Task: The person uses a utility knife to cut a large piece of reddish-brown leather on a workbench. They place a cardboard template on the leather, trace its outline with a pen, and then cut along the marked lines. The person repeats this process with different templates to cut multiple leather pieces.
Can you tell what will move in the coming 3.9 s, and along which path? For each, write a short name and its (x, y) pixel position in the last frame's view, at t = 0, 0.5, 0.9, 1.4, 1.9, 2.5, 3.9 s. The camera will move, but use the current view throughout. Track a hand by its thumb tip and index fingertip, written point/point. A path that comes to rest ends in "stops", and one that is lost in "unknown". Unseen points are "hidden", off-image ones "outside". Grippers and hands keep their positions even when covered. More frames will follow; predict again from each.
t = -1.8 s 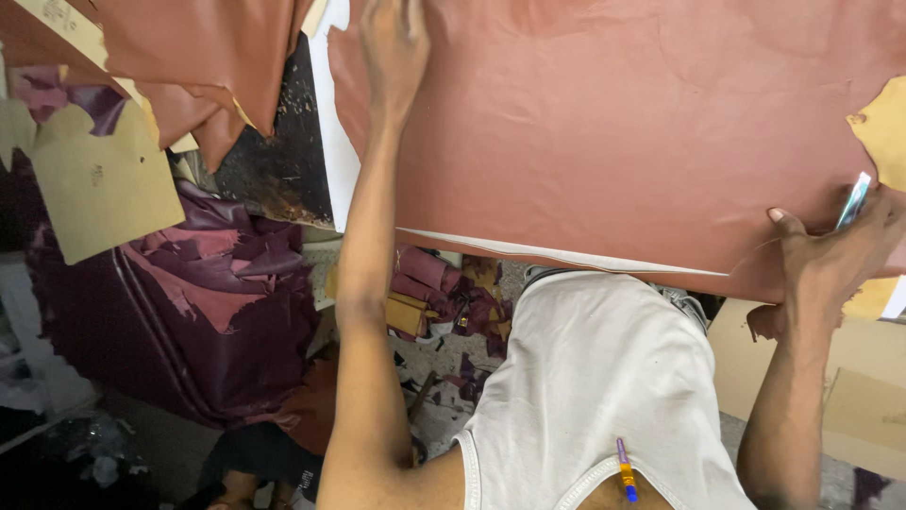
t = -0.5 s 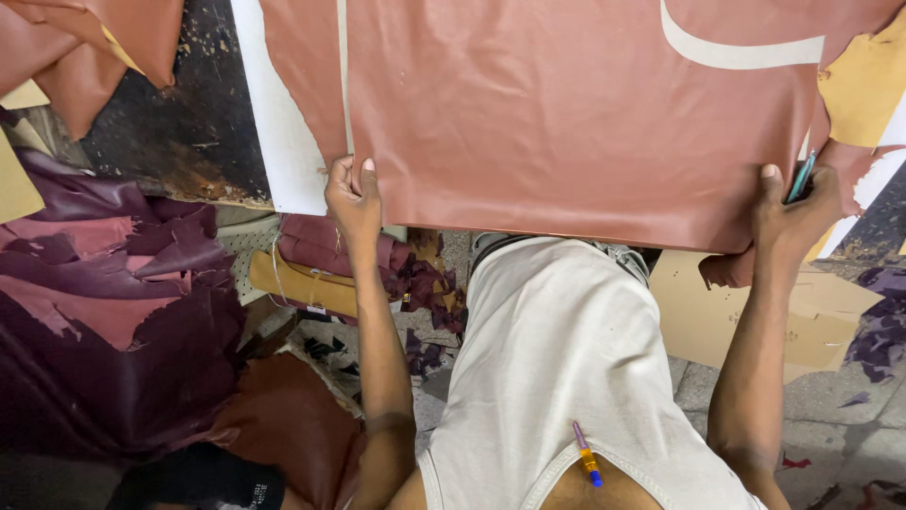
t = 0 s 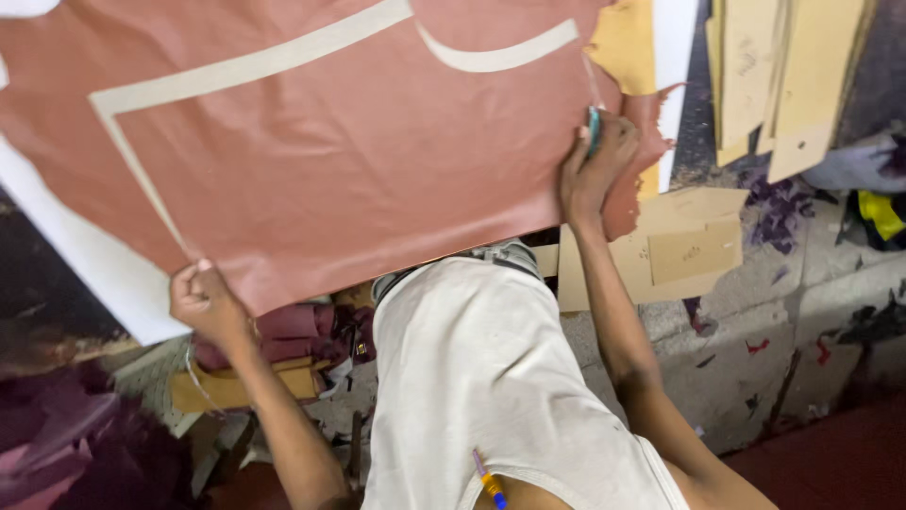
large cut brown leather panel: (368, 163) (350, 175) (346, 168) (378, 167) (389, 158) (362, 190) (359, 202)
teal utility knife: (593, 130) (587, 153) stops
thin marking pen: hidden hidden (670, 180) (692, 144) (577, 154) (395, 154) (407, 158)
right hand: (587, 131)/(595, 119) (686, 190)/(694, 185) (684, 177)/(685, 176) (694, 178)/(699, 177) (543, 149)/(552, 147) (367, 155)/(370, 155) (372, 156)/(379, 156)

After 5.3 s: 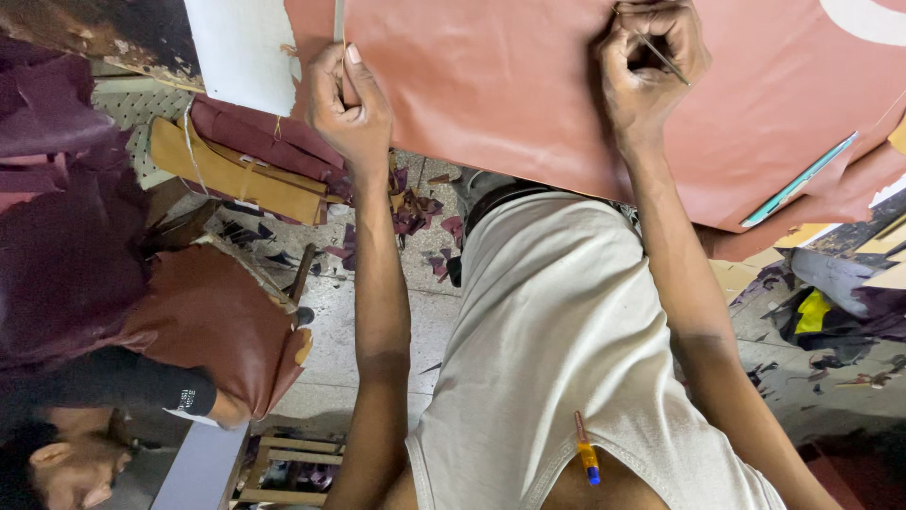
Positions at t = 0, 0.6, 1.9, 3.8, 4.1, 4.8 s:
large cut brown leather panel: (566, 85) (589, 76) (592, 44) hidden outside outside
teal utility knife: (800, 180) (800, 180) (800, 180) (817, 175) (799, 164) (297, 58)
thin marking pen: (661, 57) (764, 110) (805, 221) hidden hidden hidden
left hand: (350, 54)/(349, 48) (349, 48)/(346, 44) (319, 29)/(285, 18) unknown
right hand: (621, 23)/(632, 31) (728, 88)/(733, 90) (796, 237)/(809, 230) (789, 172)/(817, 177) (772, 174)/(775, 175) (361, 89)/(314, 20)

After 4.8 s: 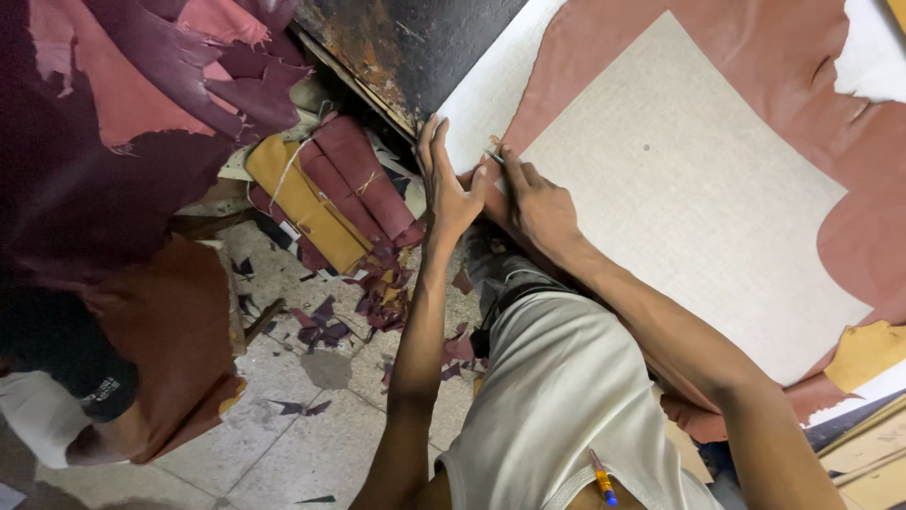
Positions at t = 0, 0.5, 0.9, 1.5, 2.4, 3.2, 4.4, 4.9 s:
ragged brown leather hide: (807, 92) (807, 92) outside outside outside (889, 349) (809, 313) (809, 313)
teal utility knife: (497, 159) (590, 209) outside (886, 401) (715, 272) (736, 257) (857, 446) outside
wide cardboard template with hole: hidden hidden hidden hidden hidden hidden (890, 421) (868, 438)
left hand: (481, 166)/(443, 120) (494, 157)/(471, 120) (604, 44)/outside (613, 152)/(606, 148) (629, 175)/(620, 173) (698, 265)/(729, 230) (674, 249)/(677, 198) (675, 254)/(691, 209)
right hand: (511, 197)/(515, 145) (616, 244)/(599, 193) outside (856, 396)/(860, 411) (758, 257)/(758, 268) (761, 265)/(767, 270) (845, 434)/(869, 450) (904, 452)/outside

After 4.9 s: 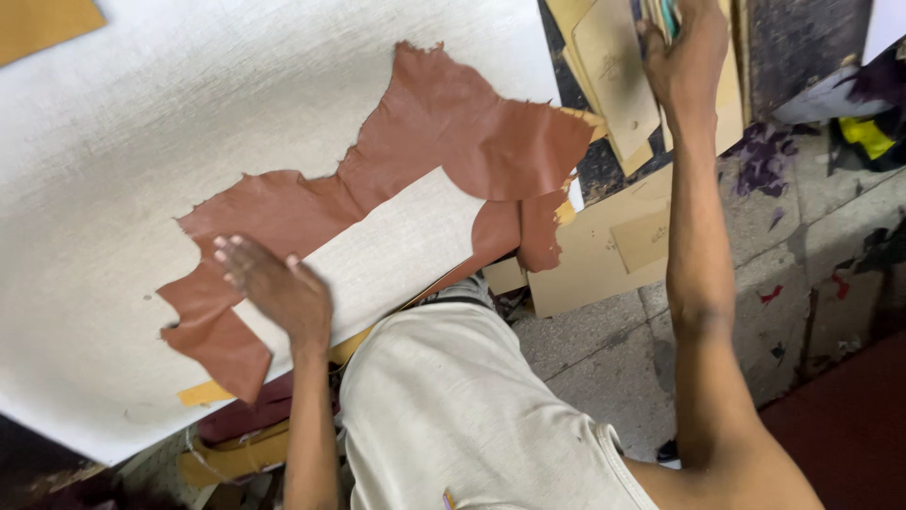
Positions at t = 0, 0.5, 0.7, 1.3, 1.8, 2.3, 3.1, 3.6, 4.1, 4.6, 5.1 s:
ragged brown leather hide: (403, 142) (403, 142) (403, 142) (385, 143) (397, 143) stops
teal utility knife: (668, 17) (554, 98) (507, 132) (358, 237) (344, 219) (392, 222) hidden hidden (519, 58) (364, 178) (374, 197)
wide cardboard template with hole: (619, 71) (639, 124) (645, 85) (285, 217) (262, 232) (305, 240) hidden hidden hidden hidden hidden
narrow cardboard template with hole: hidden hidden hidden hidden hidden hidden hidden hidden outside (272, 225) (277, 227)
left hand: (293, 253)/(238, 234) (251, 261)/(198, 241) (220, 282)/(162, 272) (211, 311)/(203, 313) (239, 300)/(217, 291) (243, 305)/(227, 294) (367, 239)/(326, 200) (271, 274)/(217, 262) (236, 273)/(196, 258) (239, 289)/(205, 266) (243, 288)/(216, 270)
right hand: (648, 40)/(662, 21) (612, 141)/(630, 116) (634, 115)/(652, 96) (351, 225)/(342, 229) (334, 235)/(326, 213) (371, 213)/(373, 220) outside outside (495, 27)/(504, 3) (328, 196)/(341, 180) (349, 209)/(346, 184)

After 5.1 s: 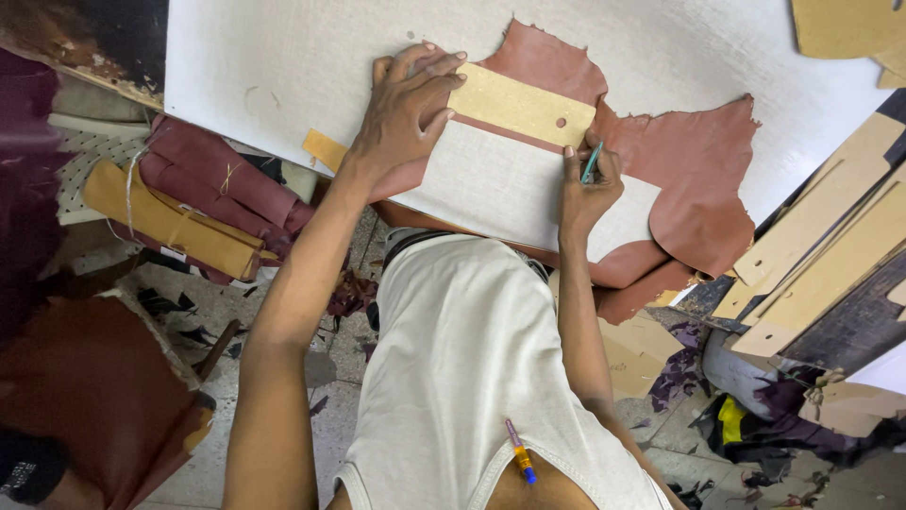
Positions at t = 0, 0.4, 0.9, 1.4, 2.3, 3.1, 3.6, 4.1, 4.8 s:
teal utility knife: (592, 162) (592, 161) (601, 100) outside (520, 53) (620, 125) (589, 131) (589, 135) (598, 230)
narrow cardboard template with hole: (521, 106) (520, 108) (543, 103) (607, 115) (586, 123) (525, 130) (503, 122) (495, 124) (472, 168)
left hand: (449, 116)/(460, 84) (450, 114)/(459, 85) (522, 167)/(516, 107) (552, 190)/(563, 108) (549, 194)/(562, 115) (522, 191)/(548, 121) (522, 153)/(560, 125) (516, 151)/(554, 129) (544, 189)/(579, 181)
right hand: (566, 150)/(584, 134) (566, 150)/(584, 132) (596, 112)/(595, 81) (502, 77)/(455, 82) (542, 52)/(520, 32) (632, 145)/(627, 119) (585, 141)/(591, 131) (579, 154)/(584, 143) (569, 220)/(593, 199)

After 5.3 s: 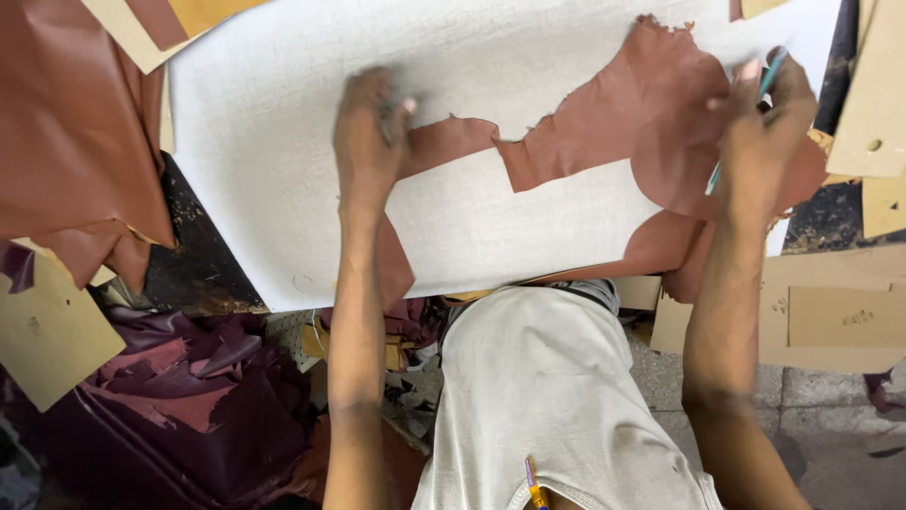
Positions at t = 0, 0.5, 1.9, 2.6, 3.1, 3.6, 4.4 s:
ragged brown leather hide: (637, 113) (637, 118) (359, 243) (564, 155) (554, 165) stops
teal utility knife: (764, 82) (527, 149) (526, 148) (531, 164) (659, 93) outside (489, 216)
narrow cardboard template with hole: (588, 133) outside outside outside outside outside (428, 216)
tapered brown leather strip: hidden hidden hidden (438, 206) (422, 212) (429, 210) (425, 187)
left hand: (418, 104)/(401, 70) (442, 153)/(431, 172) (347, 230)/(334, 228) (377, 216)/(380, 219) (499, 235)/(460, 189) (432, 239)/(396, 211) (401, 244)/(391, 224)
right hand: (751, 72)/(760, 60) (541, 168)/(533, 145) (489, 118)/(509, 110) (505, 175)/(524, 178) (637, 77)/(626, 79) outside (483, 217)/(468, 195)

